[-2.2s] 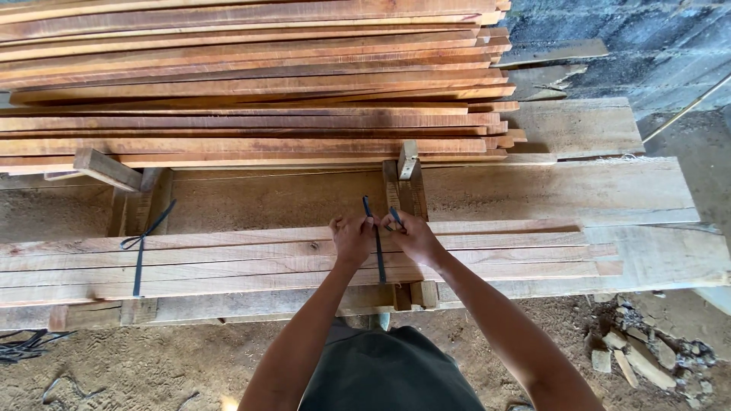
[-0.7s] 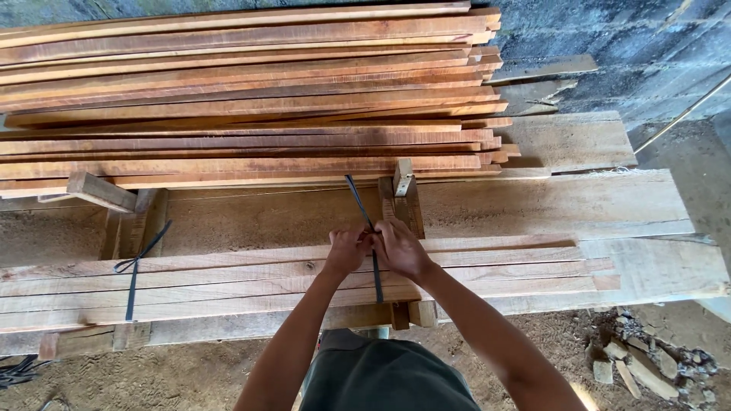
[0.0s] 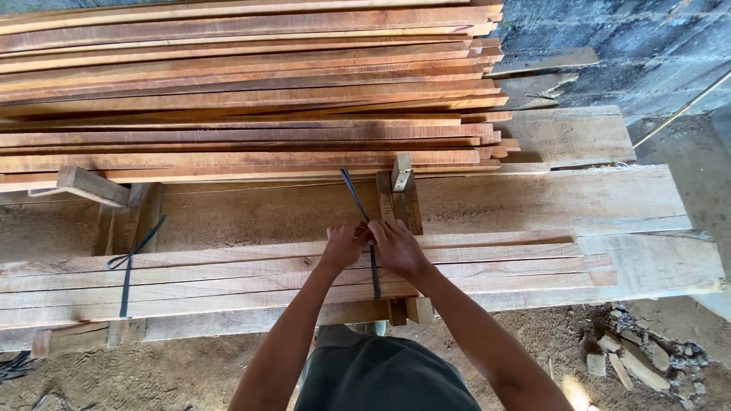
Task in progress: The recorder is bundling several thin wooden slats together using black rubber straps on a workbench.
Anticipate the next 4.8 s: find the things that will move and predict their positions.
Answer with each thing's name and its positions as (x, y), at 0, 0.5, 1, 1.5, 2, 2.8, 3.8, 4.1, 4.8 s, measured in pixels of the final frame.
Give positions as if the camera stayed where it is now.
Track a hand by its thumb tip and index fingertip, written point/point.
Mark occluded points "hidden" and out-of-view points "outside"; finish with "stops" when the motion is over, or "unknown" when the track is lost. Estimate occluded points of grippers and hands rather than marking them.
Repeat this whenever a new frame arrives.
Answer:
left hand: (373, 232)/(369, 231) (372, 232)/(368, 229) (371, 232)/(368, 230) (370, 237)/(364, 231) (369, 239)/(360, 232) (371, 238)/(353, 237) (364, 240)/(364, 235) (370, 238)/(365, 236) (365, 245)/(358, 241)
right hand: (374, 237)/(367, 222) (370, 233)/(367, 225) (375, 238)/(367, 224) (375, 238)/(365, 226) (376, 239)/(371, 232) (373, 238)/(374, 233) (375, 232)/(377, 239) (375, 230)/(379, 239) (385, 232)/(386, 230)

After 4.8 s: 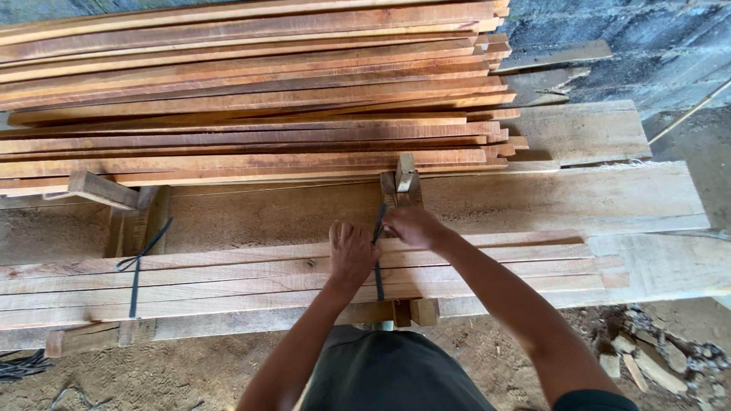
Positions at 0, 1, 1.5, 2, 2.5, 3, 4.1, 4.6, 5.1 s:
black rubber strap: (377, 249) (376, 252) (378, 251) (380, 259) (379, 257) (382, 255) (383, 233) (383, 233) (385, 245)
left hand: (371, 244)/(364, 240) (374, 243)/(367, 245) (374, 249)/(366, 256) (375, 242)/(371, 255) (373, 244)/(371, 251) (367, 247)/(365, 255) (204, 264)/(190, 248) (194, 272)/(184, 248) (193, 297)/(195, 268)
right hand: (391, 231)/(392, 229) (373, 210)/(372, 222) (376, 214)/(387, 228) (370, 206)/(378, 217) (361, 204)/(378, 218) (394, 196)/(396, 209) (358, 261)/(367, 236) (355, 276)/(361, 247) (359, 303)/(353, 256)

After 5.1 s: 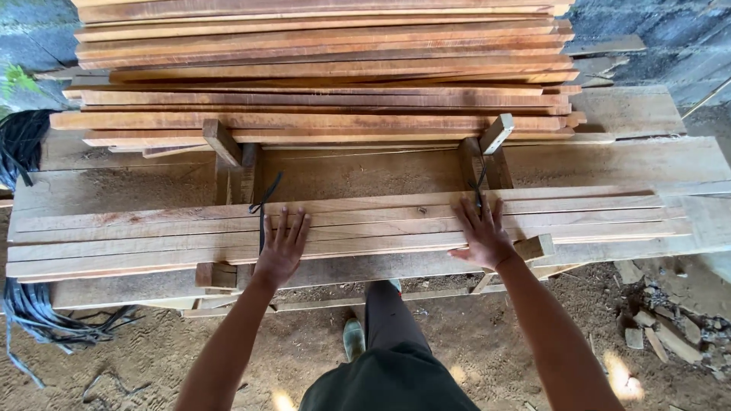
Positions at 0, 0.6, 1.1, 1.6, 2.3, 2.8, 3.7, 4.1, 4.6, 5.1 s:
bundle of pale wooden slats: (369, 227) (368, 225) (371, 202) (370, 179) (375, 179) (370, 177) (375, 180) (374, 178) (366, 180) (360, 182)
black rubber strap: (479, 196) (479, 190) hidden hidden (491, 170) (491, 169) (490, 169) (489, 168) (481, 172) (468, 180)
left hand: (293, 250)/(309, 216) (289, 256)/(309, 208) (289, 231)/(311, 181) (295, 203)/(296, 154) (330, 200)/(325, 156) (320, 199)/(305, 159) (381, 193)/(370, 162) (380, 190)/(370, 159) (387, 197)/(381, 161) (425, 201)/(419, 164)
right hand: (450, 252)/(452, 205) (457, 251)/(452, 198) (460, 231)/(461, 178) (452, 199)/(469, 147) (421, 196)/(424, 151) (448, 193)/(451, 155) (424, 194)/(428, 158) (422, 194)/(426, 155) (420, 194)/(424, 159) (497, 193)/(489, 156)

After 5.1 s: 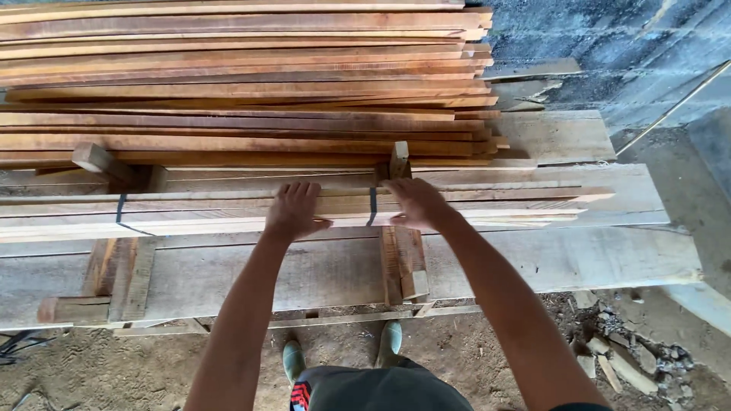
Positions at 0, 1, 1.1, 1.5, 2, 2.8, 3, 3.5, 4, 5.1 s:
bundle of pale wooden slats: (246, 212) (244, 215) (245, 215) (246, 216) (247, 220) (263, 215) (263, 216) (263, 221) (251, 218) (273, 220)
left hand: (326, 229)/(315, 192) (326, 228)/(311, 193) (325, 227)/(310, 193) (395, 226)/(378, 189) (418, 224)/(407, 192) (440, 226)/(424, 191) (443, 222)/(432, 189) (435, 222)/(433, 190) (438, 223)/(438, 190) (288, 237)/(268, 201)
right hand: (394, 222)/(385, 184) (452, 214)/(468, 186) (450, 217)/(469, 188) (446, 218)/(466, 188) (472, 220)/(468, 182) (526, 213)/(537, 185) (537, 221)/(528, 176) (540, 213)/(529, 179) (469, 222)/(481, 189) (336, 239)/(354, 199)

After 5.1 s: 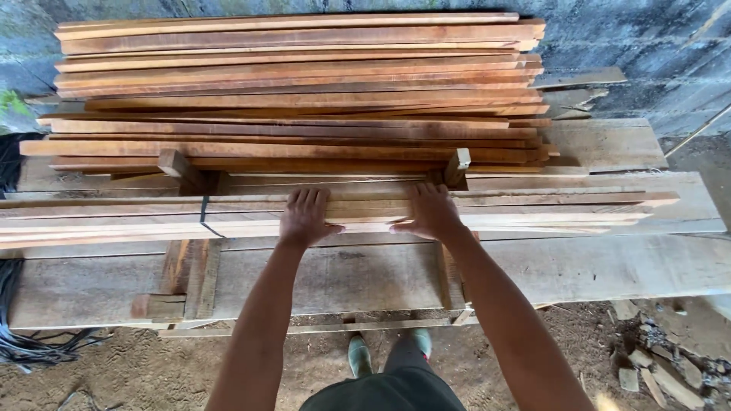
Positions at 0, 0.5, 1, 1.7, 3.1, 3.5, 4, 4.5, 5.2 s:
bundle of pale wooden slats: (331, 213) (325, 214) (323, 210) (319, 211) (304, 214) (277, 217) (230, 223) (209, 225) (266, 215)
black rubber strap: hidden (437, 194) (426, 196) (406, 199) (374, 204) (326, 209) hidden hidden hidden
left hand: (343, 231)/(326, 194) (340, 232)/(324, 194) (331, 232)/(320, 195) (171, 235)/(159, 189) (142, 241)/(126, 198) (131, 240)/(120, 198) (35, 250)/(7, 205) outside (33, 241)/(57, 226)
right hand: (392, 232)/(409, 195) (379, 227)/(397, 196) (375, 229)/(392, 193) (265, 230)/(279, 194) (264, 235)/(274, 199) (206, 235)/(217, 198) (143, 241)/(156, 198) (117, 241)/(108, 195) (93, 239)/(71, 196)

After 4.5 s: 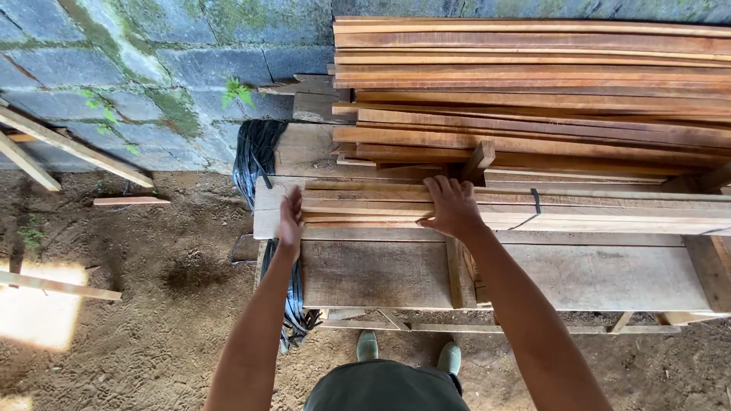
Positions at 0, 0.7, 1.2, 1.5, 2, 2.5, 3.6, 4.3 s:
left hand: (283, 192)/(296, 181) (287, 221)/(298, 208) (288, 219)/(302, 209) (287, 219)/(301, 211) (274, 192)/(296, 182) (284, 186)/(300, 183) (487, 195)/(469, 192) (486, 193)/(462, 194)
right hand: (423, 225)/(426, 180) (399, 222)/(396, 180) (399, 221)/(396, 181) (399, 221)/(397, 181) (381, 217)/(398, 183) (381, 222)/(396, 187) (579, 229)/(601, 196) (572, 229)/(596, 198)

